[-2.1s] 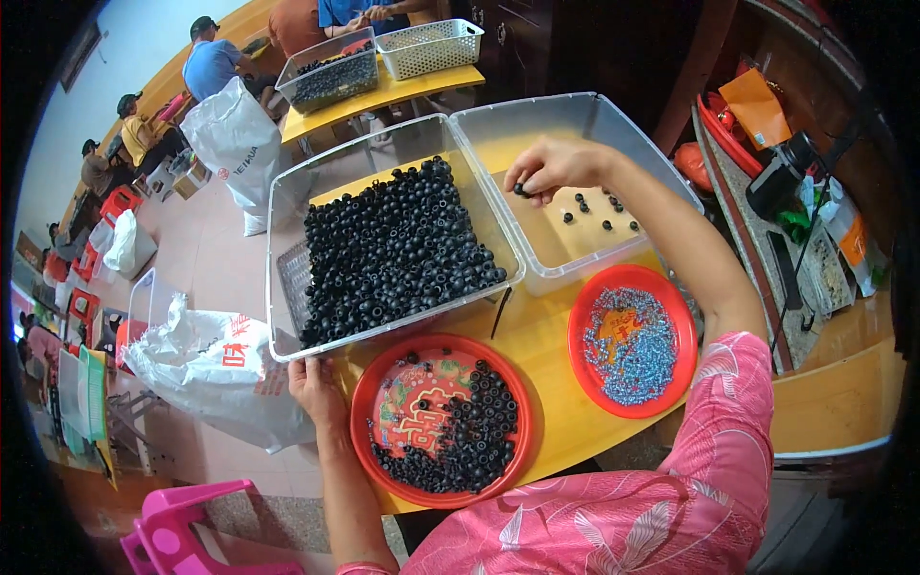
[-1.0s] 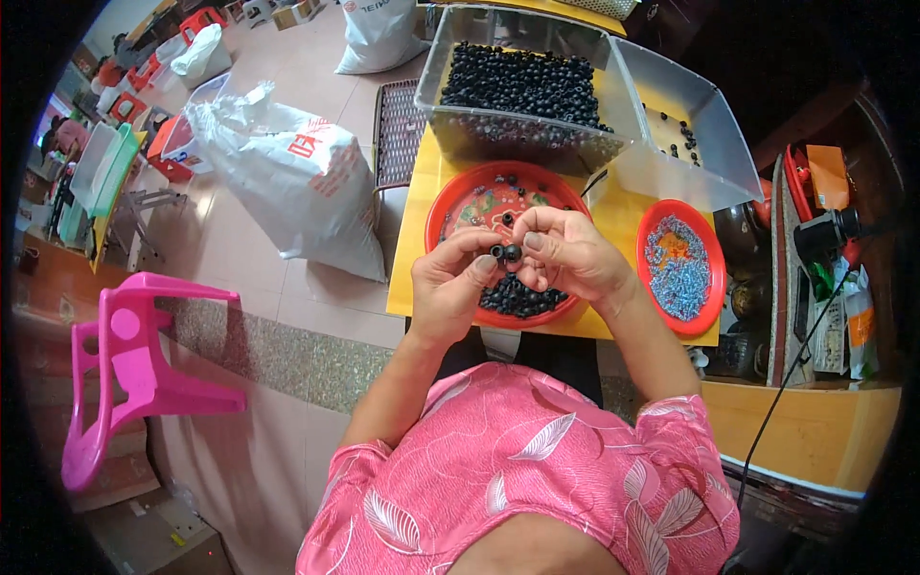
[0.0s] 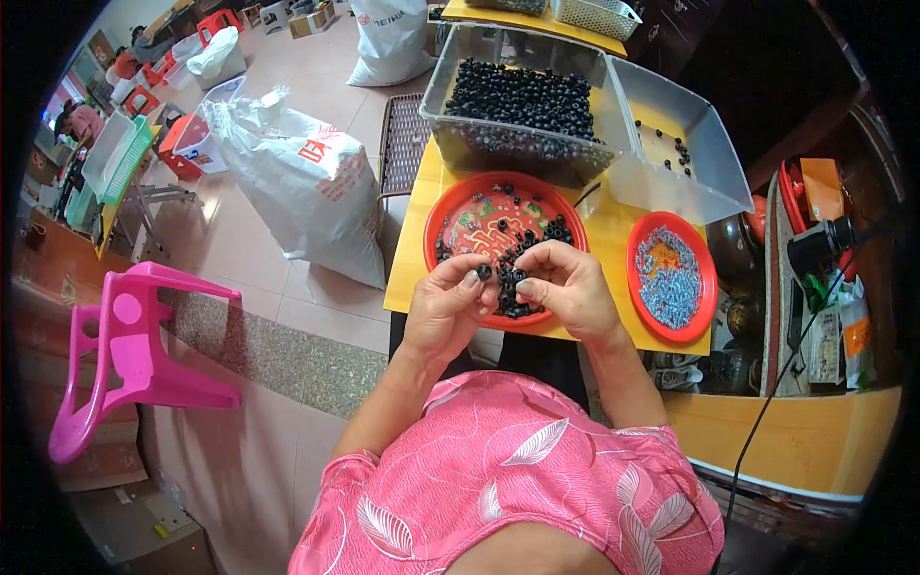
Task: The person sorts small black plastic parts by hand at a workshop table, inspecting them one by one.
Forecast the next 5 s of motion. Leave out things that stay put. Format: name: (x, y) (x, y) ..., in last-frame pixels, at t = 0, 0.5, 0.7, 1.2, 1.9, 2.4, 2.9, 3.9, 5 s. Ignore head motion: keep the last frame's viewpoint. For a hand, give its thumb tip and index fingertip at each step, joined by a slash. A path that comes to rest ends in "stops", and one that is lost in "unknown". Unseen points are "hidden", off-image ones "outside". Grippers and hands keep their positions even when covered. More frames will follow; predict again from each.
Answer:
black plastic bead: (517, 276) (682, 152) hidden hidden hidden hidden hidden hidden hidden
black plastic bead: hidden hidden hidden hidden (511, 118) (570, 86) hidden hidden hidden
left hand: (474, 278)/(485, 258) (473, 263)/(478, 250) (477, 261)/(479, 248) (487, 265)/(491, 248) (479, 264)/(484, 247) (482, 263)/(485, 249) (480, 265)/(482, 255) (472, 272)/(474, 256) (473, 270)/(477, 255)
right hand: (519, 287)/(519, 267) (683, 153)/(685, 145) (689, 136)/(692, 120) (535, 111)/(521, 111) (515, 115)/(517, 117) (575, 88)/(574, 92) (692, 120)/(694, 116) (513, 114)/(507, 111) (499, 120)/(503, 118)

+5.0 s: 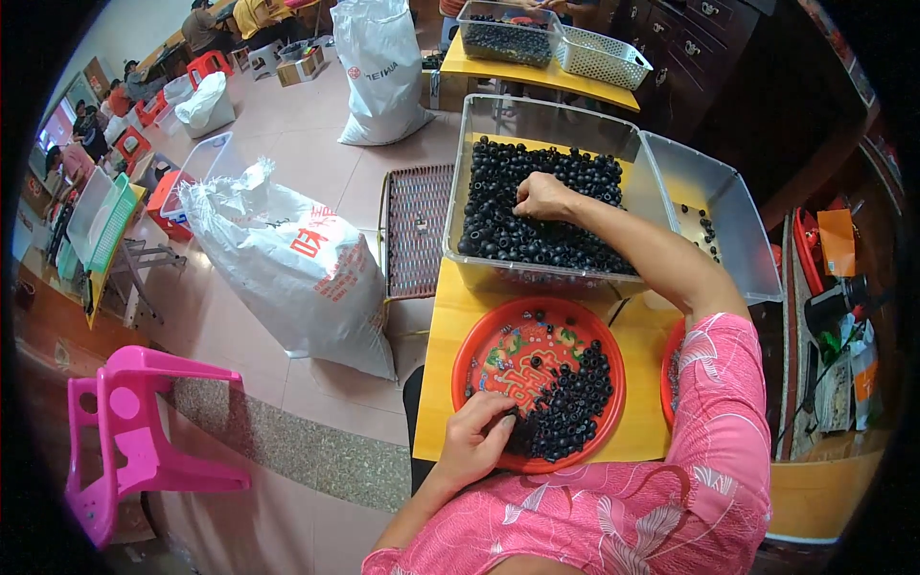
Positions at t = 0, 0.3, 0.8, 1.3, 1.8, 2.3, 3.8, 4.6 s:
black plastic bead: (513, 413) (514, 412) (513, 415) (503, 417) (501, 418) (492, 417) (513, 449) (467, 430)
black plastic bead: hidden (519, 213) (595, 189) hidden hidden hidden hidden hidden
left hand: (509, 419)/(512, 404) (510, 419)/(512, 403) (507, 421)/(510, 408) (502, 426)/(503, 409) (498, 425)/(501, 413) (490, 425)/(491, 408) (510, 457)/(512, 440) (463, 436)/(463, 421)
right hand: (518, 213)/(522, 207) (517, 213)/(522, 207) (594, 191)/(599, 200) (735, 236)/(735, 208) (599, 378)/(597, 367) (572, 354)/(570, 350) (525, 440)/(523, 434) (498, 390)/(500, 382)

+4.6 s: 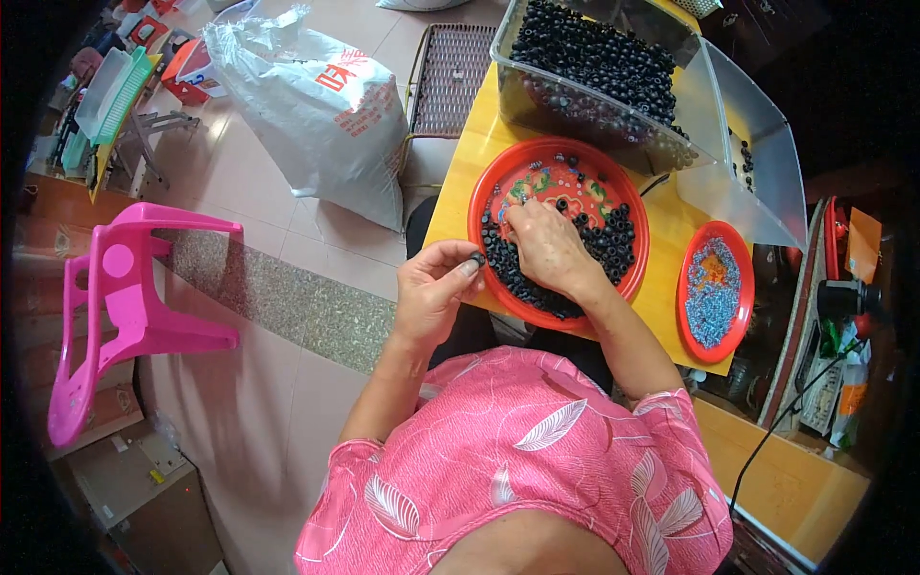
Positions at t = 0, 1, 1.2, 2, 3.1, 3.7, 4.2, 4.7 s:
black plastic bead: (477, 259) (530, 270) (530, 273) (535, 318) (530, 287) (535, 286) (540, 295) (551, 323)
left hand: (472, 265)/(475, 249) (523, 275)/(529, 255) (522, 279)/(528, 259) (536, 323)/(541, 306) (528, 294)/(533, 279) (522, 292)/(536, 273) (533, 297)/(544, 281) (550, 328)/(558, 311)
right hand: (515, 231)/(519, 224) (558, 266)/(550, 262) (550, 276)/(546, 271) (545, 315)/(537, 315) (575, 302)/(578, 303) (565, 293)/(556, 295) (556, 304)/(553, 306) (560, 322)/(546, 315)

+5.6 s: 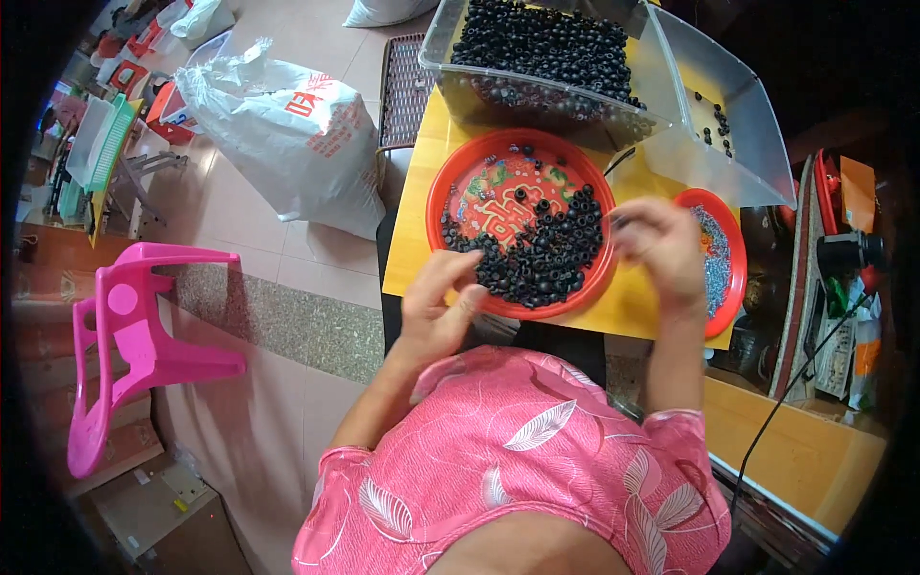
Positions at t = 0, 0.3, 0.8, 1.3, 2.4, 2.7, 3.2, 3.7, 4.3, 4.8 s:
black plastic bead: hidden hidden hidden (462, 230) (476, 258) (484, 269) (453, 263) (445, 261) (474, 259) (438, 260)
left hand: (484, 288)/(480, 258) (449, 253)/(446, 230) (516, 198)/(525, 188) (451, 231)/(465, 212) (476, 268)/(471, 243) (486, 281)/(482, 256) (450, 273)/(447, 257) (444, 270)/(442, 254) (473, 269)/(470, 247) (436, 271)/(434, 252)
right hand: (623, 233)/(612, 215) (740, 147)/(742, 145) (570, 221)/(560, 213) (539, 231)/(525, 225) (511, 251)/(508, 240) (496, 269)/(496, 261) (517, 226)/(514, 214) (505, 235)/(490, 229) (523, 233)/(519, 228) (496, 237)/(481, 235)

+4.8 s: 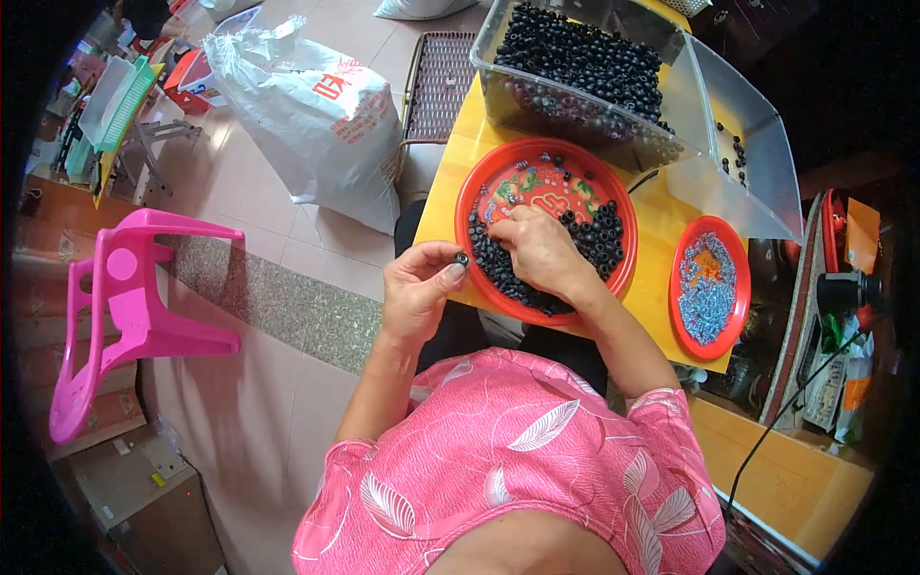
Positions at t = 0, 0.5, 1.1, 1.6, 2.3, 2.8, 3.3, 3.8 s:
black plastic bead: (461, 259) (483, 260) (511, 271) (513, 277) (516, 282) (527, 301) (556, 290) hidden
small black plastic insert: hidden (530, 241) (547, 266) (529, 276) (528, 280) hidden hidden hidden
left hand: (459, 270)/(457, 250) (479, 272)/(478, 250) (511, 284)/(510, 260) (513, 291)/(514, 266) (514, 296)/(516, 273) (526, 309)/(529, 288) (535, 314)/(542, 281) (471, 235)/(469, 225)
right hand: (516, 242)/(501, 238) (535, 243)/(532, 238) (555, 263)/(552, 257) (535, 275)/(535, 271) (535, 282)/(534, 274) (538, 303)/(517, 290) (568, 294)/(557, 287) (765, 181)/(774, 168)

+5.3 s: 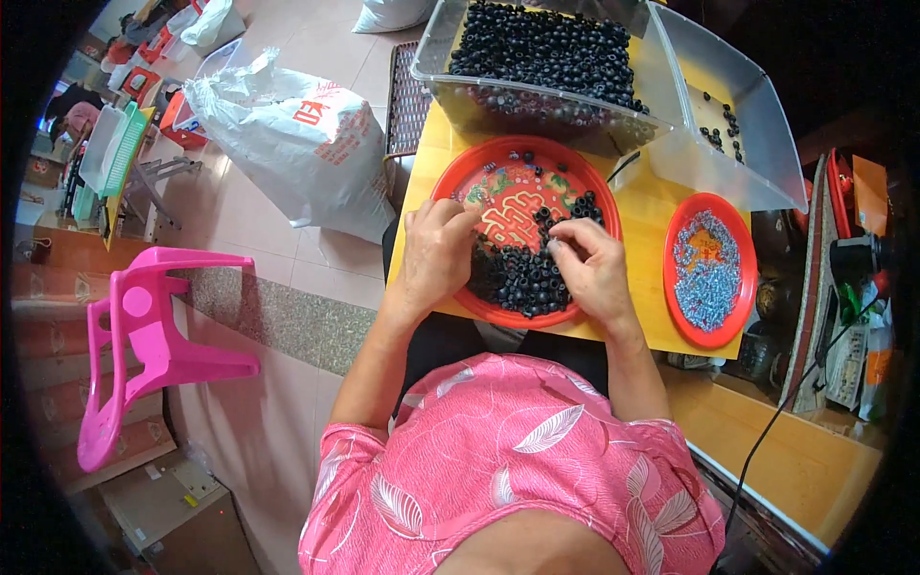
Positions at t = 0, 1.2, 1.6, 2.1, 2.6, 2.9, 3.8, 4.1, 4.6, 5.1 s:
black plastic bead: hidden (502, 267) (489, 276) (488, 285) (453, 285) (439, 278) (451, 269) (479, 270) (493, 281) (502, 306)
small black plastic ring: (551, 240) (576, 240) (518, 270) (495, 287) hidden hidden hidden hidden hidden hidden
small black plastic insert: hidden hidden hidden hidden hidden hidden (483, 245) (506, 257) (505, 279) hidden
left hand: (474, 234)/(478, 219) (495, 265)/(499, 255) (482, 283)/(484, 260) (487, 293)/(488, 277) (449, 292)/(451, 279) (431, 286)/(434, 270) (447, 280)/(449, 257) (476, 281)/(478, 256) (491, 293)/(491, 271) (500, 313)/(503, 295)
right hand: (556, 245)/(555, 235) (578, 244)/(578, 234) (528, 274)/(521, 264) (499, 292)/(500, 284) (482, 235)/(479, 220) (459, 218)/(460, 213) (491, 248)/(485, 239) (517, 252)/(510, 246) (512, 278)/(508, 271) (511, 308)/(497, 298)

